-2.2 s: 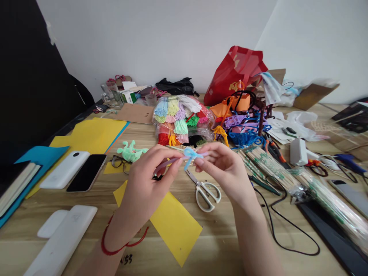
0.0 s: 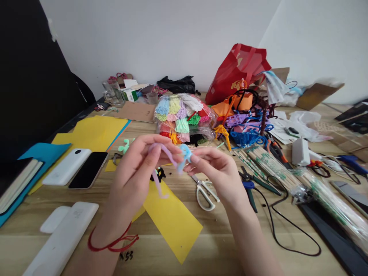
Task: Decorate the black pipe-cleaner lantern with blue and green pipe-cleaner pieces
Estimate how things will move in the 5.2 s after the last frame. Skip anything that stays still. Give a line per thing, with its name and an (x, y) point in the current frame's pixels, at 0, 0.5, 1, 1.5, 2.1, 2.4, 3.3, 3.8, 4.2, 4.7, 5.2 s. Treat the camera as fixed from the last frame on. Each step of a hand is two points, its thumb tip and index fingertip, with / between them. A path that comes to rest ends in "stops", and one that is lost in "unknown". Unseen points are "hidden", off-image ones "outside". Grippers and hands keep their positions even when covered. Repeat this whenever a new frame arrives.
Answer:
lilac pipe cleaner: (161, 148) (174, 154) (179, 153) (184, 155) (189, 157) (189, 159) (201, 155) (203, 154) (197, 162) (199, 161) (183, 174)
light blue pipe-cleaner bow: (185, 156) (186, 186) stops
left hand: (164, 146)/(170, 144) (174, 150)/(176, 153) (184, 155)/(186, 155) (193, 164)/(193, 153) (184, 160)/(198, 154) (180, 156)/(193, 153) (190, 167)/(200, 159) (186, 169)/(199, 161) (186, 165)/(194, 163) (187, 169)/(197, 168) (199, 170)/(198, 180)
right hand: (188, 158)/(187, 158) (178, 165)/(178, 174) (194, 156)/(194, 155) (197, 158)/(199, 157) (194, 157)/(194, 169) (195, 171)/(195, 180) (206, 160)/(207, 162) (209, 151)/(205, 161) (205, 161)/(204, 175) (208, 155)/(205, 167) (204, 157)/(203, 173)

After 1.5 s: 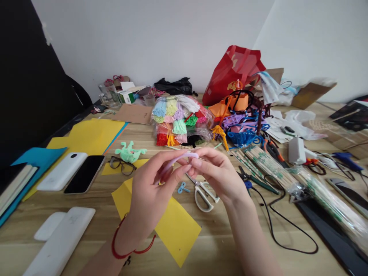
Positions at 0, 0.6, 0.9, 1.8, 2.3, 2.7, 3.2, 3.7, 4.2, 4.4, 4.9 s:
lilac pipe cleaner: (178, 158) (184, 160) (183, 161) (196, 158) (197, 156) (191, 164) (193, 163) (178, 176) (173, 171) (173, 172) (177, 173)
left hand: (188, 167)/(188, 155) (179, 163)/(193, 156) (174, 158)/(188, 156) (185, 169)/(195, 162) (181, 171)/(193, 163) (181, 167)/(189, 165) (182, 172)/(192, 170) (193, 173)/(192, 182) (198, 171)/(195, 186) (198, 171)/(198, 181) (194, 171)/(195, 180)
right hand: (192, 160)/(194, 159) (189, 160)/(189, 171) (189, 174)/(190, 183) (200, 162)/(201, 164) (203, 154)/(200, 163) (199, 163)/(198, 178) (202, 158)/(199, 170) (198, 160)/(198, 175) (202, 157)/(201, 166) (200, 163)/(198, 151) (198, 169)/(200, 161)

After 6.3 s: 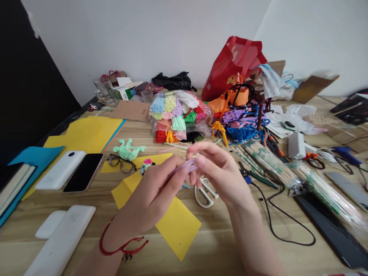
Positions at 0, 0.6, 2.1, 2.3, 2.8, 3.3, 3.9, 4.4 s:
lilac pipe cleaner: (186, 166) (188, 168) (175, 160) (173, 158) (181, 167) (206, 148) (208, 117) (251, 124)
white-handled scissors: (202, 189) (202, 189) (202, 189) (202, 189) (202, 189) (202, 189) (200, 185) (217, 207)
left hand: (189, 169)/(191, 185) (191, 170)/(195, 181) (180, 161)/(176, 160) (178, 157)/(172, 158) (180, 161)/(174, 170) (177, 156)/(176, 162) (179, 162)/(179, 164) (175, 163)/(179, 165)
right hand: (193, 159)/(193, 155) (189, 158)/(191, 160) (179, 172)/(179, 164) (175, 172)/(178, 168) (187, 168)/(186, 173) (217, 152)/(213, 150) (204, 196)/(203, 189) (221, 240)/(200, 218)

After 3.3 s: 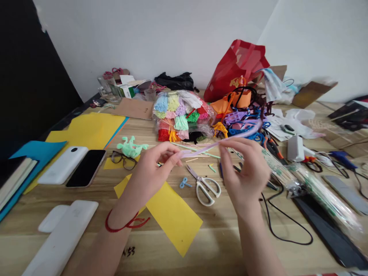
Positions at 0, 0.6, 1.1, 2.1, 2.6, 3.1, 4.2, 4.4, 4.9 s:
lilac pipe cleaner: (213, 146) (218, 116) (261, 123) (224, 155) (185, 148) (190, 156) (187, 155) (189, 153) (186, 155)
white-handled scissors: (201, 183) (202, 184) (221, 204) (210, 181) (195, 169) (196, 173) stops
left hand: (184, 153)/(182, 159) (188, 158)/(188, 160) (184, 160)/(189, 161) (190, 161)/(198, 156) (186, 149)/(181, 151) (191, 157)/(188, 160) (188, 157)/(191, 172) (179, 147)/(188, 167) (184, 150)/(190, 153)
right hand: (224, 150)/(220, 148) (206, 194)/(205, 188) (228, 234)/(204, 214) (202, 181)/(206, 199) (197, 172)/(194, 173) (190, 153)/(192, 156) (192, 159)/(192, 169) (194, 157)/(196, 167) (185, 159)/(186, 165)

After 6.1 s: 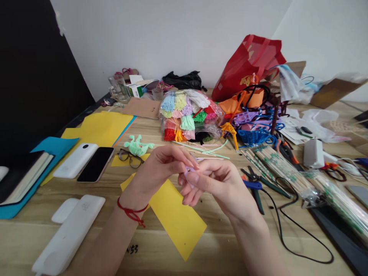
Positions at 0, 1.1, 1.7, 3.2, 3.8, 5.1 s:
lilac pipe cleaner: (189, 171) (189, 160) (201, 158) (200, 167) (202, 174) (198, 157)
left hand: (193, 166)/(186, 171) (185, 162)/(188, 162) (192, 162)/(200, 157) (194, 164)/(200, 165) (195, 167)/(205, 171) (186, 163)/(186, 157)
right hand: (184, 173)/(185, 184) (186, 167)/(190, 168) (203, 154)/(202, 160) (201, 169)/(208, 161) (203, 170)/(208, 167) (200, 152)/(201, 158)

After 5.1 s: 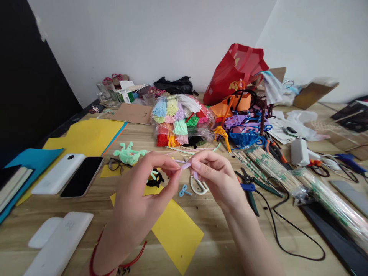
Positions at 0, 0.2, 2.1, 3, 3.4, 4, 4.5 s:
lilac pipe cleaner: (190, 166) (190, 167) (176, 165) (178, 167) (178, 163) (188, 165) (187, 166)
light blue pipe-cleaner bow: (183, 191) (183, 191) (181, 196) (186, 178) (188, 176) (191, 174) (187, 168)
left hand: (178, 172)/(177, 168) (177, 172)/(174, 170) (178, 162)/(175, 163) (174, 181)/(186, 182) (172, 178)/(194, 172) (176, 180)/(204, 176) (173, 181)/(196, 176)
right hand: (190, 162)/(192, 166) (193, 161)/(194, 166) (171, 190)/(172, 182) (189, 179)/(189, 170) (192, 179)/(201, 166) (195, 174)/(202, 164) (191, 174)/(202, 157)

